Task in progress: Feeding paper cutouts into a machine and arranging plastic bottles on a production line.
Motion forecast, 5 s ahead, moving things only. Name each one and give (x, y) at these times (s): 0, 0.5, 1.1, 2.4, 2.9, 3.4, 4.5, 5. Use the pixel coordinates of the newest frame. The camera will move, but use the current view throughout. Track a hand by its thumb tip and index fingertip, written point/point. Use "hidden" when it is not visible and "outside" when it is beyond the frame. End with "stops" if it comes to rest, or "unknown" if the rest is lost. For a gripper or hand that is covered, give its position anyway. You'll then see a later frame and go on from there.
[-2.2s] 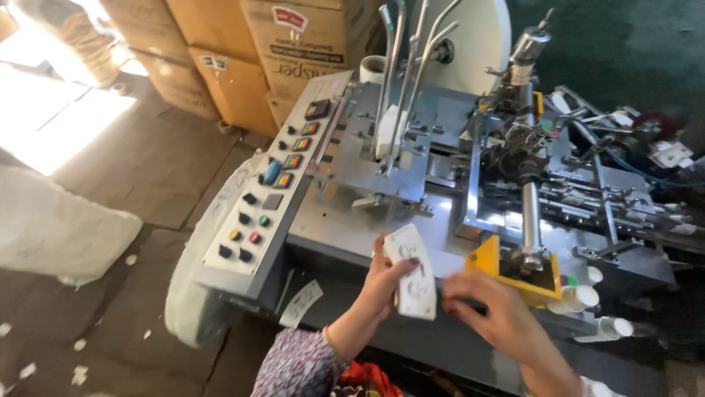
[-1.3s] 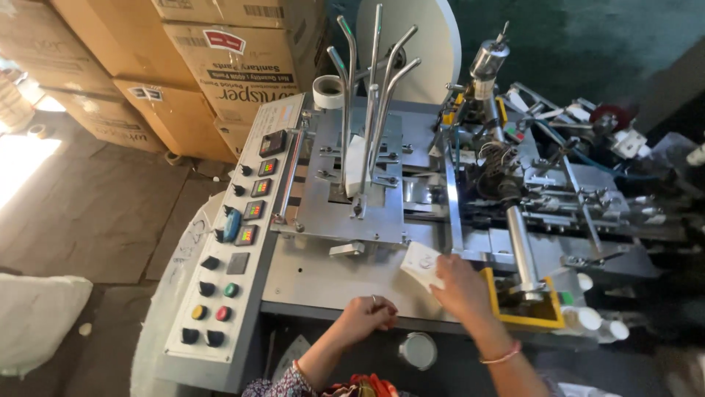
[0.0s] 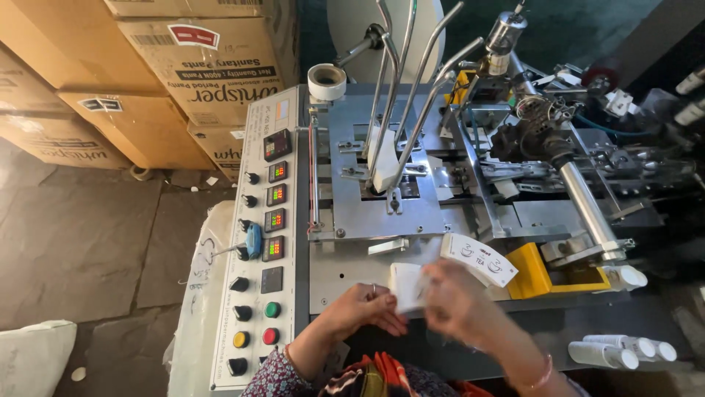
stack of printed paper cup cutouts: (412, 287) (402, 310) (392, 333) (344, 296) stops
left hand: (393, 292)/(401, 304) (405, 346)/(390, 354) (394, 342)/(393, 328) (391, 348)/(387, 342) (404, 361)/(395, 343) (389, 336)/(389, 322) (374, 285)/(371, 287) (399, 350)/(398, 344)
right hand: (426, 311)/(430, 298) (424, 349)/(417, 342) (386, 316)/(405, 319) (418, 342)/(414, 316) (416, 343)/(403, 328) (383, 311)/(396, 311) (422, 292)/(423, 273) (418, 344)/(412, 334)

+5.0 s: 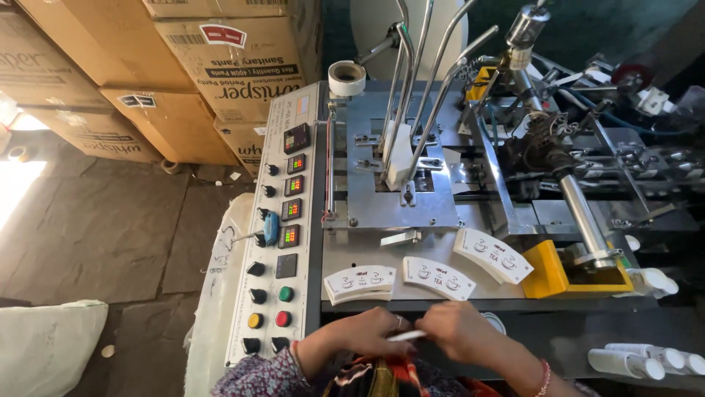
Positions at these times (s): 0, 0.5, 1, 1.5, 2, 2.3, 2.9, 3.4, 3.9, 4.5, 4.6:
thin bunch of paper cup cutouts: hidden hidden hidden hidden (419, 286) (418, 327) (406, 322) (397, 341) (386, 288) (404, 212) (406, 217)
left hand: (411, 344)/(410, 338) (401, 337)/(397, 323) (367, 287)/(366, 290) (365, 293)/(352, 272) (404, 305)/(408, 309) (406, 341)/(403, 335) (406, 341)/(400, 315) (400, 353)/(396, 338) (383, 275)/(392, 291) (392, 220)/(392, 207) (395, 229)/(396, 216)
right hand: (430, 340)/(425, 329) (393, 310)/(411, 302) (384, 283)/(376, 261) (428, 288)/(428, 272) (434, 314)/(433, 299) (427, 341)/(422, 324) (414, 334)/(409, 310) (401, 331)/(409, 333) (416, 296)/(407, 282) (417, 214)/(418, 204) (414, 223)/(418, 214)

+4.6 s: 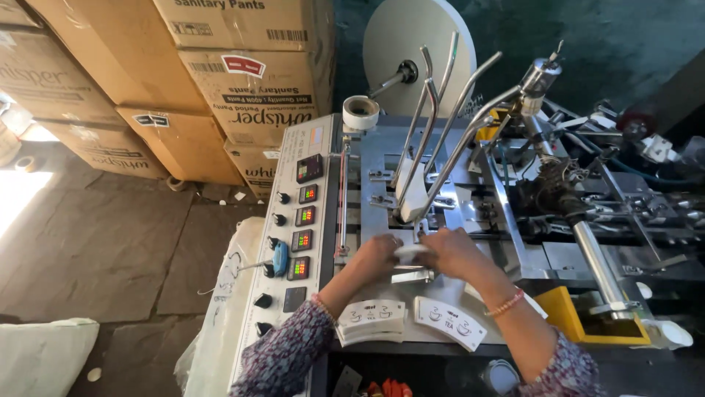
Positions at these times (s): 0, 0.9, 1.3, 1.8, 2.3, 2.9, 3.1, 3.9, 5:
stack of printed paper cup cutouts: (371, 322) (371, 322) (375, 331) (378, 339) (373, 324) (378, 324) (379, 318) (405, 275) (413, 192)
thin bunch of paper cup cutouts: (411, 253) (388, 348) (380, 312) hidden hidden hidden hidden hidden hidden
left hand: (400, 264)/(400, 251) (393, 361)/(384, 352) (381, 327)/(377, 318) (374, 353)/(369, 322) (349, 327)/(360, 303) (356, 332)/(365, 312) (359, 316)/(369, 302) (414, 258)/(397, 220) (388, 317)/(383, 319)
right hand: (419, 259)/(423, 250) (383, 334)/(402, 331) (382, 324)/(394, 307) (391, 357)/(387, 318) (384, 334)/(377, 311) (385, 354)/(380, 294) (392, 345)/(390, 310) (413, 302)/(411, 293) (440, 283)/(441, 281)

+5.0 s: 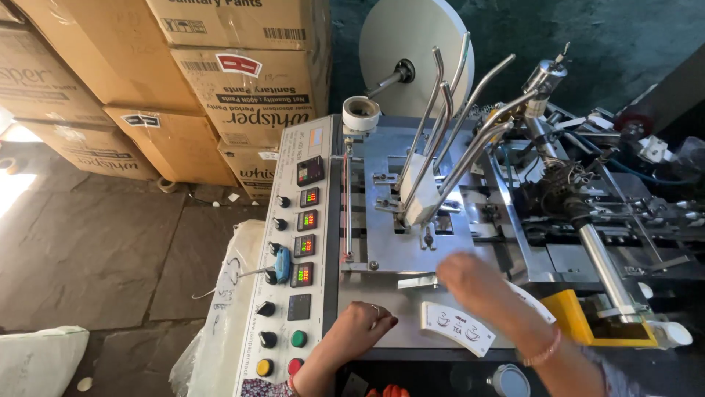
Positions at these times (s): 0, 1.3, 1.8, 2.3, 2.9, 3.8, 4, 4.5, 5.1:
stack of printed paper cup cutouts: hidden (445, 394) (419, 376) (399, 335) (390, 334) stops
thin bunch of paper cup cutouts: hidden hidden hidden hidden (413, 353) (424, 304) (421, 311) (414, 335) (421, 380)
left hand: (394, 320)/(389, 321) outside/(421, 389) (408, 382)/(407, 374) (378, 327)/(375, 316) (418, 370)/(418, 376) (416, 314)/(408, 304) (409, 298)/(402, 302) (427, 351)/(427, 350) outside/(415, 384)
right hand: (446, 283)/(446, 281) outside/(440, 387) (406, 354)/(422, 363) (427, 341)/(429, 323) (429, 381)/(431, 368) (434, 331)/(434, 317) (437, 327)/(443, 320) (437, 358)/(437, 350) (448, 391)/(447, 381)

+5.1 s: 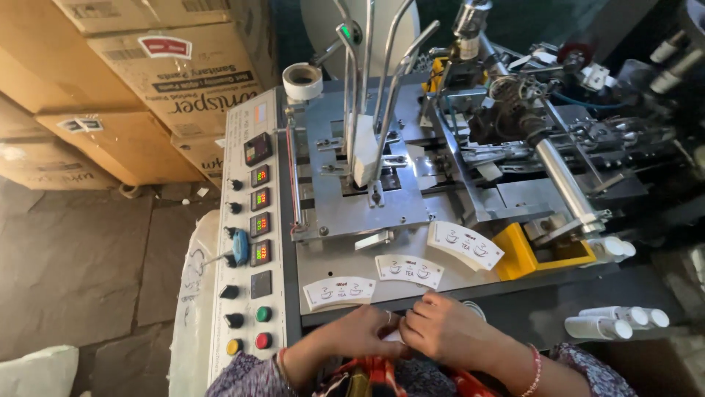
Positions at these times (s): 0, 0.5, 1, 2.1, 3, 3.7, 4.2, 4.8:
stack of printed paper cup cutouts: (409, 270) (409, 270) (409, 270) (403, 316) (384, 326) hidden hidden hidden
stack of printed paper cup cutouts: (339, 292) (339, 292) (339, 292) (339, 292) (339, 292) (360, 288) (390, 284) (390, 284)
thin bunch of paper cup cutouts: (393, 334) (381, 323) (348, 288) hidden hidden hidden hidden hidden
thin bunch of paper cup cutouts: hidden hidden hidden hidden hidden hidden (460, 237) (401, 331)
left hand: (401, 355)/(390, 339) (386, 334)/(389, 319) (357, 298)/(348, 278) (385, 330)/(383, 332) (376, 337)/(379, 329) (356, 312)/(346, 282) (393, 288)/(378, 269) (402, 348)/(398, 348)
right hand: (418, 339)/(416, 331) (379, 312)/(395, 313) (363, 287)/(358, 273) (408, 328)/(414, 313) (399, 333)/(390, 322) (396, 280)/(394, 276) (464, 257)/(470, 244) (423, 336)/(419, 324)

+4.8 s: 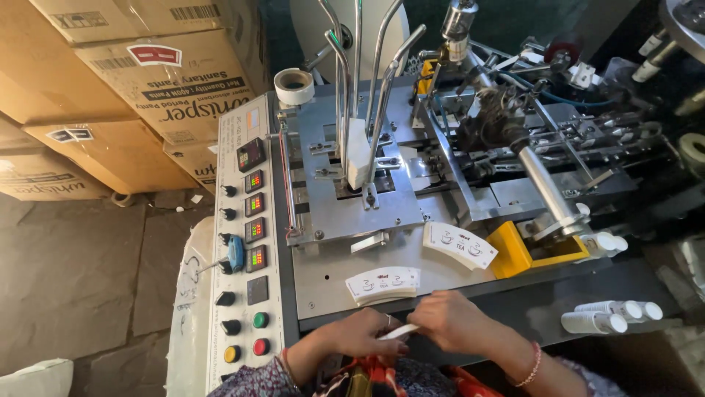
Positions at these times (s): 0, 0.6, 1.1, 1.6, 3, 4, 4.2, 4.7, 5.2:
stack of printed paper cup cutouts: (383, 285) (383, 285) (383, 285) (383, 285) (383, 285) (390, 298) (394, 296) (394, 277) (382, 295)
thin bunch of paper cup cutouts: (399, 332) (390, 326) (383, 270) hidden hidden hidden hidden hidden hidden
left hand: (400, 349)/(396, 350) (396, 340)/(398, 320) (376, 281)/(377, 290) (383, 305)/(368, 273) (399, 343)/(400, 316) (386, 319)/(380, 282) (391, 313)/(382, 288) (389, 295)/(382, 269) (359, 303)/(366, 281)
right hand: (420, 336)/(416, 324) (387, 315)/(403, 307) (397, 284)/(394, 263) (437, 261)/(439, 252) (409, 339)/(399, 313) (400, 318)/(393, 274) (397, 312)/(400, 284) (407, 288)/(405, 251) (402, 313)/(394, 273)

